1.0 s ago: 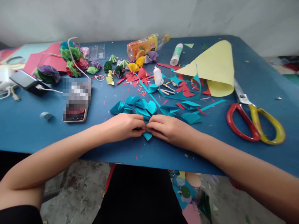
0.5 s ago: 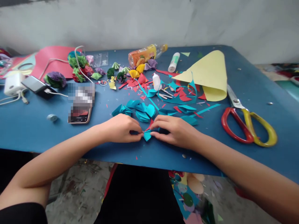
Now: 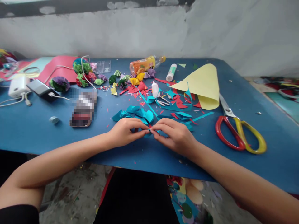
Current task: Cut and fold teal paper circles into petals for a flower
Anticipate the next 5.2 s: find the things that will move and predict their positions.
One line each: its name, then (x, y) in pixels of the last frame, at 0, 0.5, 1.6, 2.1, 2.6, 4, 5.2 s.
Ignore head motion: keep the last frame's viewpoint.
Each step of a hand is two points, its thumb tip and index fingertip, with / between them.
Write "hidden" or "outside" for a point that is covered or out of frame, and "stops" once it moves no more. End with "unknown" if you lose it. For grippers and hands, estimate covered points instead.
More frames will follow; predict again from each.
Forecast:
right hand: (153, 131)/(151, 130) (151, 128)/(146, 126) (154, 126)/(155, 128) (153, 127)/(153, 129) (153, 129)/(152, 131) stops

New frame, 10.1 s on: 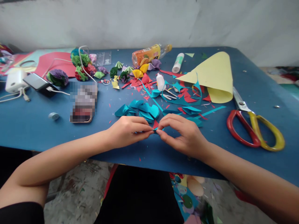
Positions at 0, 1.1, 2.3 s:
left hand: (152, 132)/(152, 133) (153, 135)/(154, 133) (151, 131)/(157, 128)

